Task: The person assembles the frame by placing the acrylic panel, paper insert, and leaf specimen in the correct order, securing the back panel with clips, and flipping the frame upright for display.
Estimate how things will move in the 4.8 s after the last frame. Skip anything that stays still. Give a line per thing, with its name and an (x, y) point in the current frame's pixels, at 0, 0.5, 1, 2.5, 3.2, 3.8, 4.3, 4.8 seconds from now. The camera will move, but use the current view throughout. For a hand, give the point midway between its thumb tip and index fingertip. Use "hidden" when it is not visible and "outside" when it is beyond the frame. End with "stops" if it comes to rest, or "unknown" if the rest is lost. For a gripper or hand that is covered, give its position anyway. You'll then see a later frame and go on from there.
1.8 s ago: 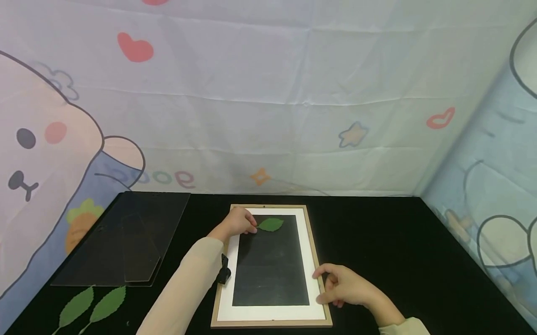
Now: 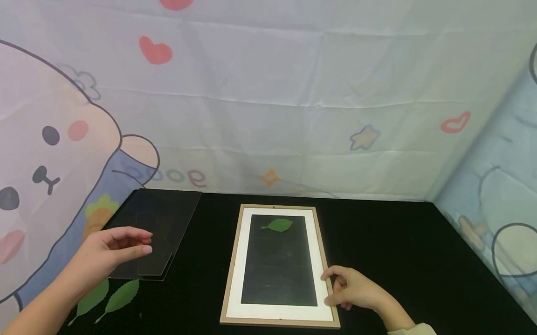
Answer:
green leaf: (122, 295) (122, 295) (122, 295) (130, 301) (178, 271) (214, 248) (245, 237) (265, 232)
left hand: (158, 239) (130, 273) (121, 296) (116, 306) (161, 274) (199, 254) (227, 242) (248, 235)

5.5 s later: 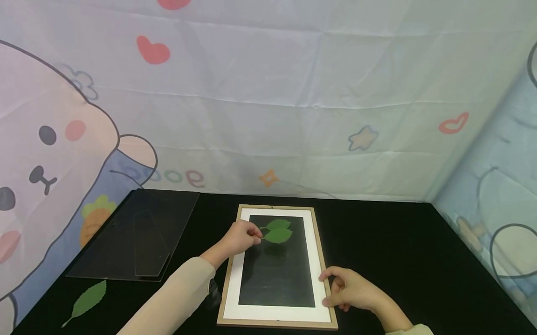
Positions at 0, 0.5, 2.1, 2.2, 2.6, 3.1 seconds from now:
left hand: (260, 235) (260, 235) (260, 231) (258, 229) (235, 226) (190, 234)

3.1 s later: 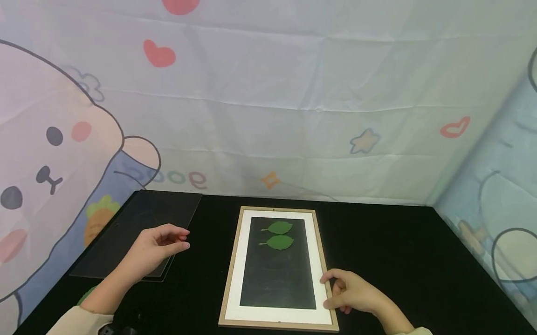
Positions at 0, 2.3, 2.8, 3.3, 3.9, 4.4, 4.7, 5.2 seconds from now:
green leaf: (86, 296) hidden hidden (104, 293) (147, 269) (189, 252) (212, 249) (244, 246)

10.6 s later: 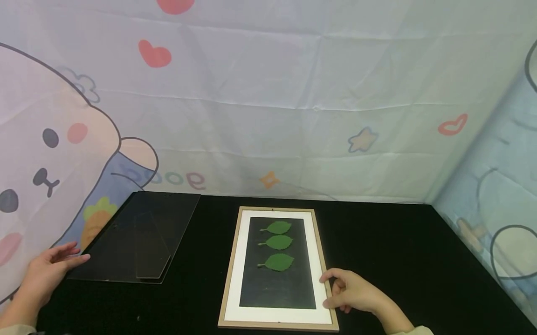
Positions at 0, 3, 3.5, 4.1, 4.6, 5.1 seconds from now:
black frame back panel with stand: (137, 235) (142, 236) (147, 240) (150, 241) (154, 237) (181, 237)
left hand: (91, 240) (96, 260) (100, 268) (105, 271) (109, 269) (132, 270)

